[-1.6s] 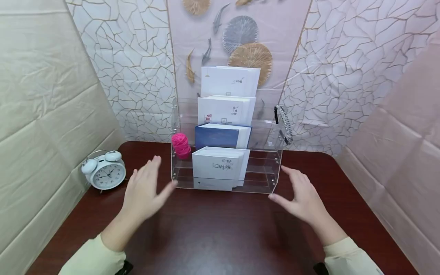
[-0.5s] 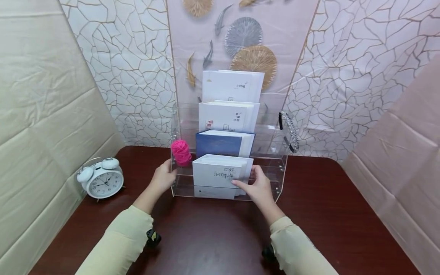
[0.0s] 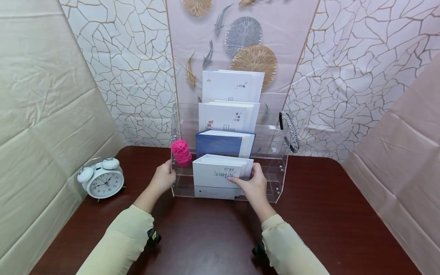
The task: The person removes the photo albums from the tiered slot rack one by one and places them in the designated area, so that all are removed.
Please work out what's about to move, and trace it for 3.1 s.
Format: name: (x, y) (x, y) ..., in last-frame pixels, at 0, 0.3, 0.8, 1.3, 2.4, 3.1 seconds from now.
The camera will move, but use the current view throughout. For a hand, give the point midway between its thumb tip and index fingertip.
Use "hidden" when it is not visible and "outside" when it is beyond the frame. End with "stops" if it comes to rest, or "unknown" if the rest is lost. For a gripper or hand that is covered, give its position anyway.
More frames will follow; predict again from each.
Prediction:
white photo album with black lettering: (221, 176) (220, 177) (216, 175) (213, 173) (214, 168) (223, 162)
right hand: (241, 172) (240, 172) (236, 169) (233, 166) (237, 160) (244, 157)

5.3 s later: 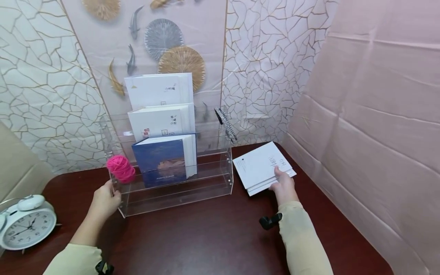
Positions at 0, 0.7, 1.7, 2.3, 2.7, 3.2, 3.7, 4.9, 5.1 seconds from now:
right hand: (279, 167) (279, 171) (289, 181) (289, 147) (271, 116) (194, 132) (192, 137) (187, 148) (189, 142)

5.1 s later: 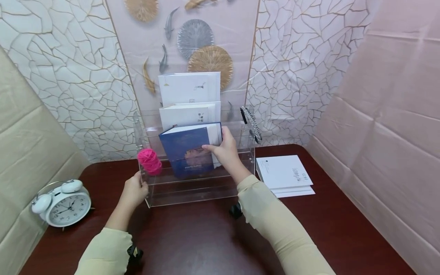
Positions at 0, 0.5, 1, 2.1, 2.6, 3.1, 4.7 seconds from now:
blue photo album: (192, 150) (192, 146) (192, 145) (284, 179) (308, 205) (307, 217) hidden
right hand: (213, 139) (215, 137) (217, 139) (311, 182) (324, 208) (326, 219) unknown

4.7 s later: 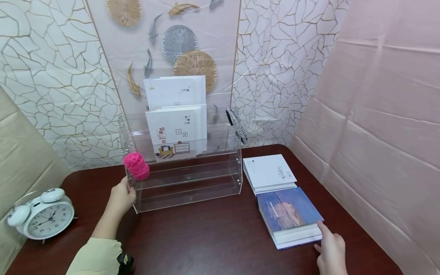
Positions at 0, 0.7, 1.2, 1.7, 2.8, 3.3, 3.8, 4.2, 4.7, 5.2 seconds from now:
white photo album with yellow armchair drawing: (177, 133) (177, 133) (177, 133) (174, 132) (176, 132) (171, 129) (165, 123) (165, 118) (165, 110) (181, 116)

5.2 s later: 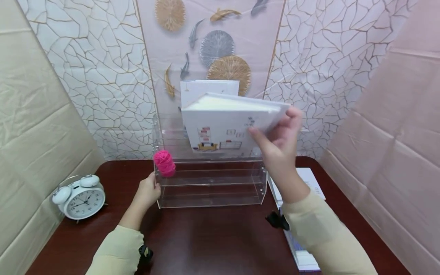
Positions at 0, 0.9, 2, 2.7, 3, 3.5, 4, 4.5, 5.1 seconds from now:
white photo album with yellow armchair drawing: (232, 127) (251, 237) (249, 237) stops
white photo album with blue tent drawing: (210, 89) (210, 89) (210, 89) (210, 89) (210, 89) (210, 89) (210, 89) (210, 89) (209, 109)
right hand: (265, 119) (275, 212) (265, 213) (266, 214) (265, 216) (263, 219) (251, 206) (231, 123) (233, 98)

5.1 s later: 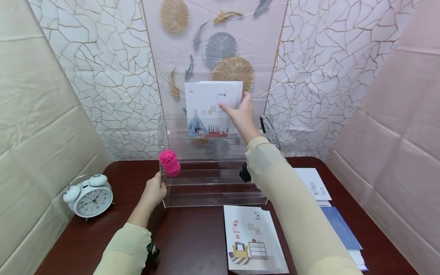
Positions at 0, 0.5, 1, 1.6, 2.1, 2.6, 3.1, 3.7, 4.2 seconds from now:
white photo album with blue tent drawing: (213, 109) (212, 108) (208, 99) (211, 91) (217, 84) (214, 74) (191, 117) (204, 206) (190, 238)
right hand: (236, 98) (233, 97) (228, 85) (231, 75) (237, 70) (236, 61) (221, 108) (224, 188) (211, 211)

